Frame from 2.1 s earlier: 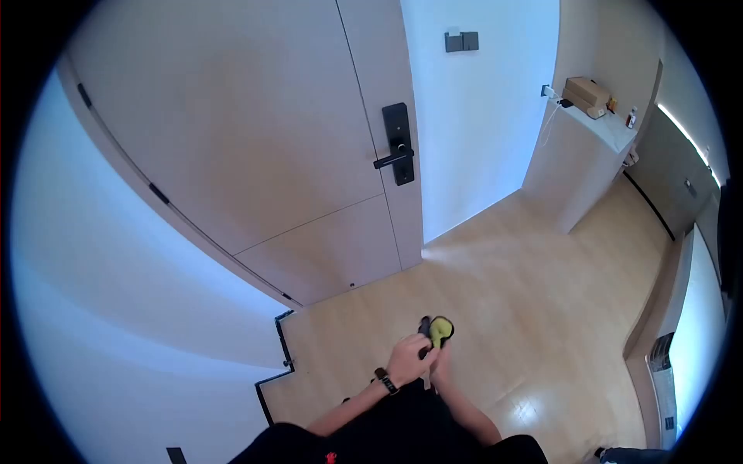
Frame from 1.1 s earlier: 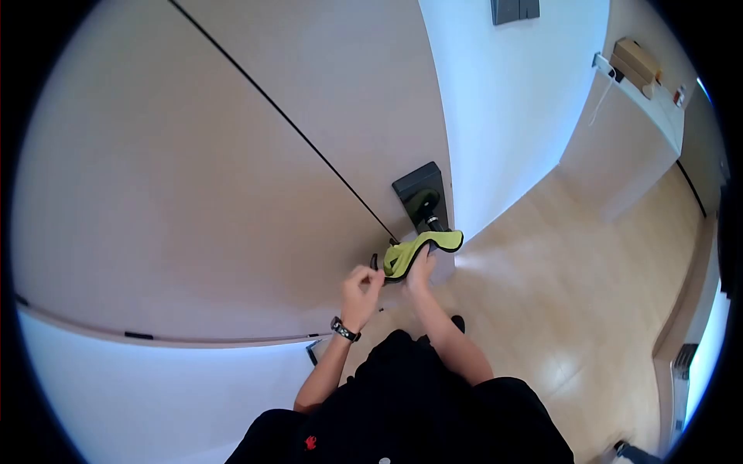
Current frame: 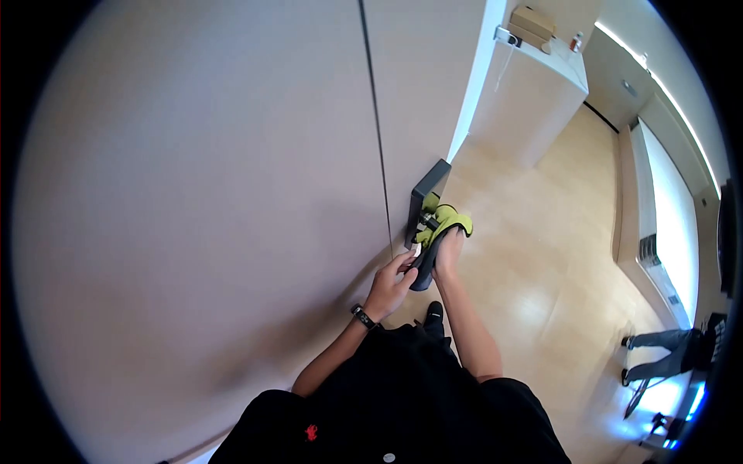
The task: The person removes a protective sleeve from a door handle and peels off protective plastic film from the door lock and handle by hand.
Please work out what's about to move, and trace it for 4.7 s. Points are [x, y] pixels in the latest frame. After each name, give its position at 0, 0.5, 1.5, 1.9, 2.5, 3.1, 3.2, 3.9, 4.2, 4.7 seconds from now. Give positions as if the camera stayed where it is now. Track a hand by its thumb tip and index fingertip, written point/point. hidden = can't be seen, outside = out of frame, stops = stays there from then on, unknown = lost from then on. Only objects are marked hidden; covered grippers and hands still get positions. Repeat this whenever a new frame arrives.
gray and yellow-green cloth: [439, 234] [439, 229] [439, 174] [457, 180] [434, 224] [465, 254] [473, 253] [451, 255] [463, 265] [423, 271]
wooden door with black lock and handles: [232, 215] [232, 215] [232, 215] [232, 215] [232, 215] [213, 195] [211, 191] [203, 223] stops
left hand: [416, 272]/[413, 251] [422, 252]/[423, 244] [422, 256]/[420, 251] [420, 261]/[420, 257] [421, 266]/[424, 269] [411, 258]/[414, 257] [409, 258]/[412, 260] [436, 263]/[424, 270] [437, 261]/[428, 265] [437, 262]/[427, 262]
right hand: [456, 221]/[444, 219] [438, 228]/[438, 219] [433, 188]/[440, 174] [460, 186]/[463, 180] [437, 230]/[440, 231] [485, 240]/[474, 242] [495, 245]/[485, 243] [458, 250]/[450, 255] [466, 262]/[459, 266] [426, 251]/[417, 265]

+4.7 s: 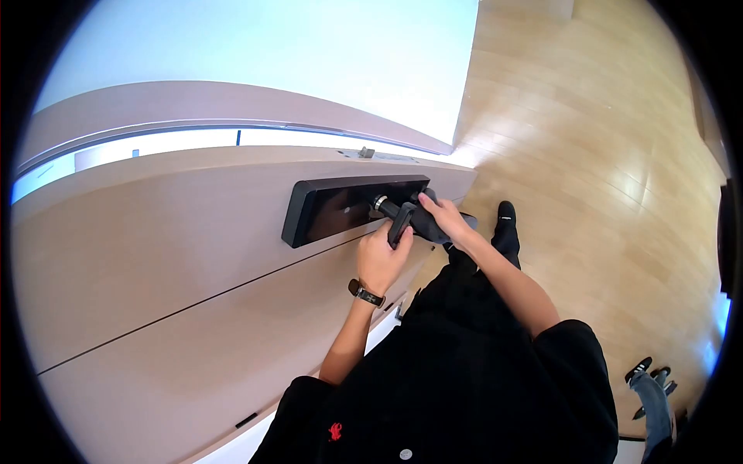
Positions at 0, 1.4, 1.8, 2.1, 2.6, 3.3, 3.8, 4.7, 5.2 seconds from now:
gray and yellow-green cloth: [427, 220] [427, 212] [452, 180] [432, 152] [418, 150] [416, 148] [420, 151] [486, 258] [462, 245]
wooden door with black lock and handles: [203, 275] [203, 281] [202, 279] [203, 280] [204, 282] [204, 283] [202, 288] [241, 272] [240, 275]
right hand: [421, 197]/[423, 212] [432, 189]/[434, 210] [461, 165]/[457, 183] [440, 141]/[439, 154] [418, 142]/[423, 153] [417, 140]/[421, 155] [421, 142]/[417, 150] [493, 245]/[491, 252] [466, 236]/[468, 244]

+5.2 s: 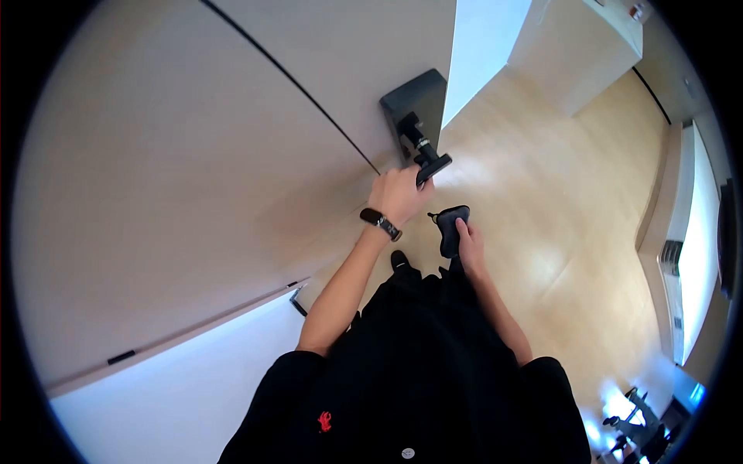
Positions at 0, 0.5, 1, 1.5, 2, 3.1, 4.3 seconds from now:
gray and yellow-green cloth: [450, 229] [459, 119] [434, 145] [428, 167] [427, 159] [402, 157] [407, 193]
wooden door with black lock and handles: [226, 157] [276, 120] [258, 113] [276, 131] [271, 165] [307, 167] [319, 157]
left hand: [429, 179]/[415, 184] [406, 184]/[396, 186] [391, 202]/[386, 207] [384, 217]/[381, 215] [407, 207]/[380, 208] [395, 198]/[384, 208] [395, 199]/[380, 209]
right hand: [459, 219]/[454, 230] [466, 114]/[455, 123] [437, 139]/[430, 146] [431, 162]/[429, 169] [428, 150]/[426, 159] [398, 151]/[405, 156] [384, 187]/[384, 193]

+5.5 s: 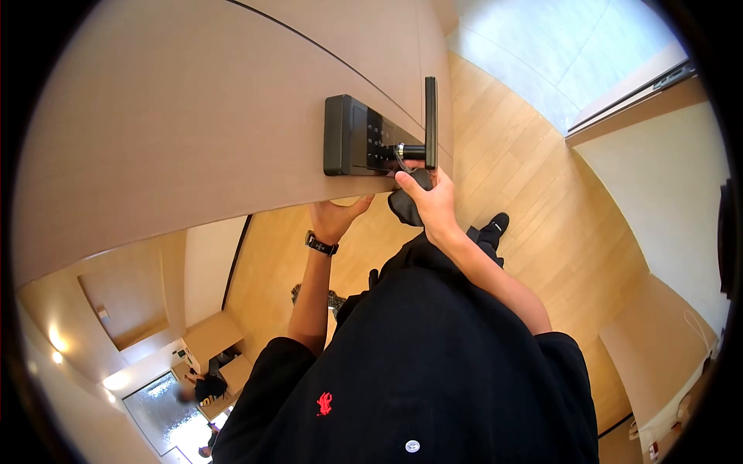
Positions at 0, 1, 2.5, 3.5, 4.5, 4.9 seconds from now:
gray and yellow-green cloth: [407, 201] [402, 196] [402, 197] [407, 203] [425, 192] [436, 194]
wooden door with black lock and handles: [232, 116] [232, 116] [232, 116] [235, 129] [305, 68] [305, 68]
left hand: [370, 192]/[352, 172] [369, 192]/[354, 177] [371, 189]/[359, 173] [376, 184]/[378, 169] [405, 165]/[401, 152] [407, 160]/[395, 155]
right hand: [400, 173]/[406, 166] [408, 164]/[413, 165] [401, 166]/[404, 165] [415, 176]/[419, 183] [416, 169]/[418, 170] [424, 171]/[421, 169]

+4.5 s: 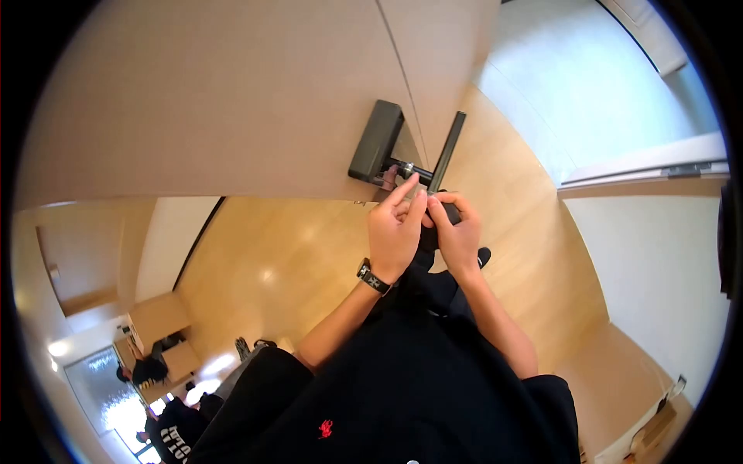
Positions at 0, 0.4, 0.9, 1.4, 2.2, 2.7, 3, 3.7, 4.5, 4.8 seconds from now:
gray and yellow-green cloth: [434, 229] [445, 233] [504, 177] [443, 196] [451, 174] [474, 178] [478, 193] [450, 173] [435, 178] [432, 161]
clear protective plastic film: [418, 181] [416, 183] [404, 179] [400, 176] [422, 178] [438, 160] [395, 170] [394, 177] [380, 167] [387, 165]
left hand: [423, 195]/[418, 179] [423, 189]/[407, 179] [411, 185]/[409, 186] [410, 179]/[411, 184] [436, 175]/[433, 183] [459, 168]/[447, 163] [461, 188]/[448, 173] [399, 200]/[392, 201] [382, 177]/[377, 190] [378, 181]/[374, 192]
right hand: [430, 202]/[431, 202] [438, 205]/[434, 202] [412, 180]/[430, 167] [407, 168]/[414, 164] [423, 164]/[424, 163] [447, 154]/[446, 155] [452, 172]/[451, 172] [401, 164]/[411, 155] [390, 148]/[392, 146] [399, 141]/[404, 140]

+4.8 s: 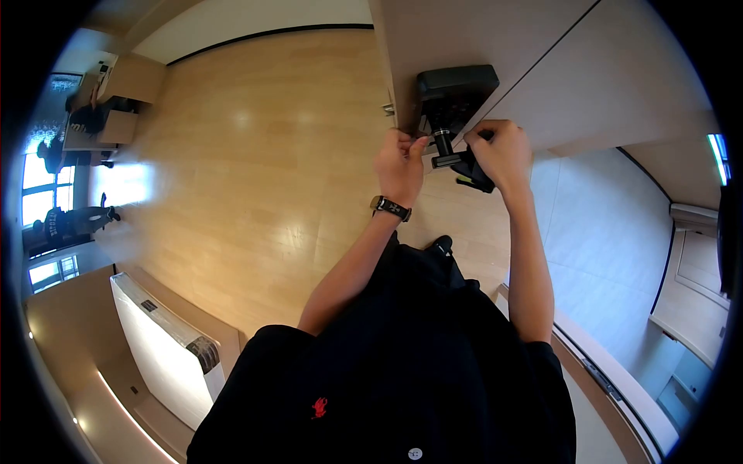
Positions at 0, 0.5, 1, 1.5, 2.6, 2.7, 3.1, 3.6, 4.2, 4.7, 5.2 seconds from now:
gray and yellow-green cloth: [475, 173] [484, 182] [486, 172] [496, 166] [511, 181] [514, 186] [509, 180] [536, 170] [503, 193] [477, 210] hidden
clear protective plastic film: [442, 138] [434, 140] [440, 132] [446, 135] [437, 136] [445, 134] [445, 136] [450, 144] [458, 156] [421, 178] [373, 204]
left hand: [421, 138]/[408, 143] [423, 142]/[412, 147] [422, 137]/[411, 142] [419, 140]/[410, 145] [445, 135]/[479, 120] [446, 136]/[486, 117] [461, 133]/[468, 142] [450, 153]/[451, 158] [460, 158]/[461, 165] [433, 190]/[434, 199] [395, 207]/[400, 214]
right hand: [472, 134]/[474, 137] [448, 142]/[474, 149] [465, 127]/[468, 131] [472, 130]/[482, 136] [520, 145]/[516, 149] [519, 144]/[516, 149] [518, 148]/[515, 151] [487, 144]/[498, 133] [472, 153]/[482, 157] [441, 185]/[454, 180] [399, 211]/[410, 203]

